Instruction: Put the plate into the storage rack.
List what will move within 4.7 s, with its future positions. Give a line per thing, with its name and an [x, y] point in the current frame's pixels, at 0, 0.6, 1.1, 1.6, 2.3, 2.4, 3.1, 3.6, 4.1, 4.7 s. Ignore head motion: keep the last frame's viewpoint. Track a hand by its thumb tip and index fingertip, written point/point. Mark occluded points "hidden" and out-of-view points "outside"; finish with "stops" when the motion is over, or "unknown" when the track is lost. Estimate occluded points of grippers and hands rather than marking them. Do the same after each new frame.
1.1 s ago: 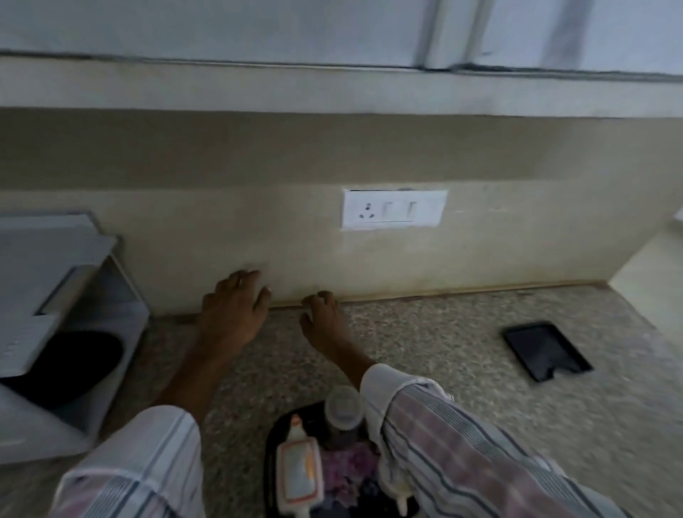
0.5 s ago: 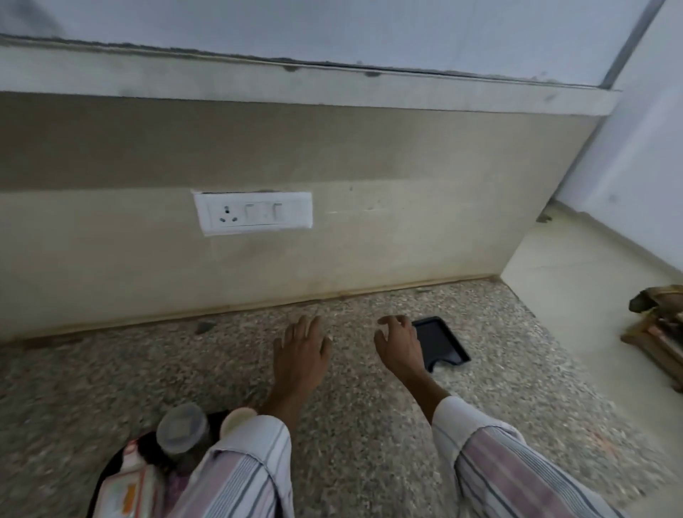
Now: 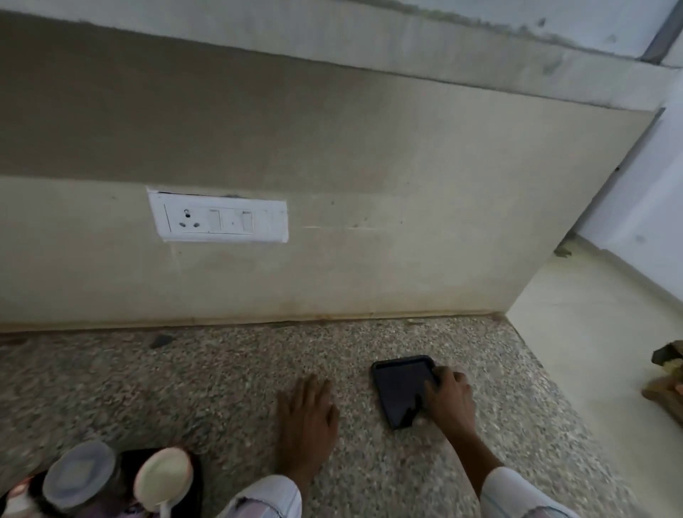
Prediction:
black rectangular notched plate: [407, 390] [393, 392] [366, 380] [235, 339] outside outside outside outside hidden hidden
left hand: [334, 411]/[327, 394] [339, 408]/[330, 385] [313, 372]/[309, 355] [118, 326]/[127, 300] outside outside outside outside outside outside
right hand: [427, 384]/[436, 375] [414, 386]/[425, 379] [398, 374]/[399, 352] [258, 329]/[269, 305] outside outside outside outside outside outside

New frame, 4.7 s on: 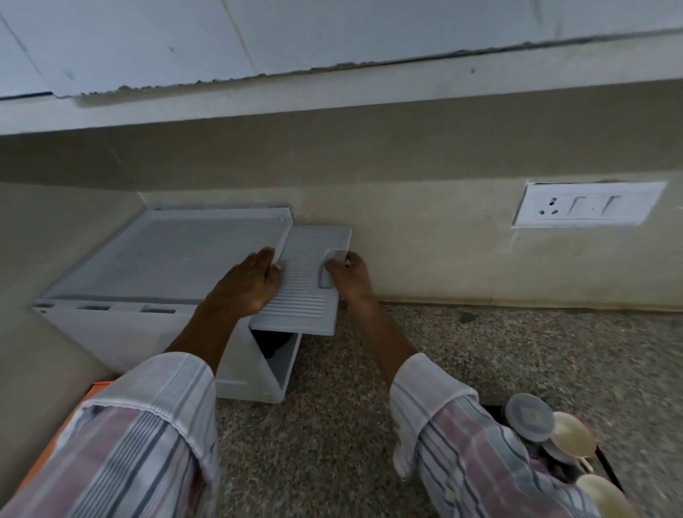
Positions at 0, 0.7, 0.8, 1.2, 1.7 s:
gray ribbed storage rack door: [304, 279] [286, 316] [287, 316] [288, 327] [285, 313]
right hand: [326, 264]/[331, 257] [302, 316]/[301, 323] [294, 315]/[295, 317] [306, 292]/[301, 296] [293, 313]/[286, 310]

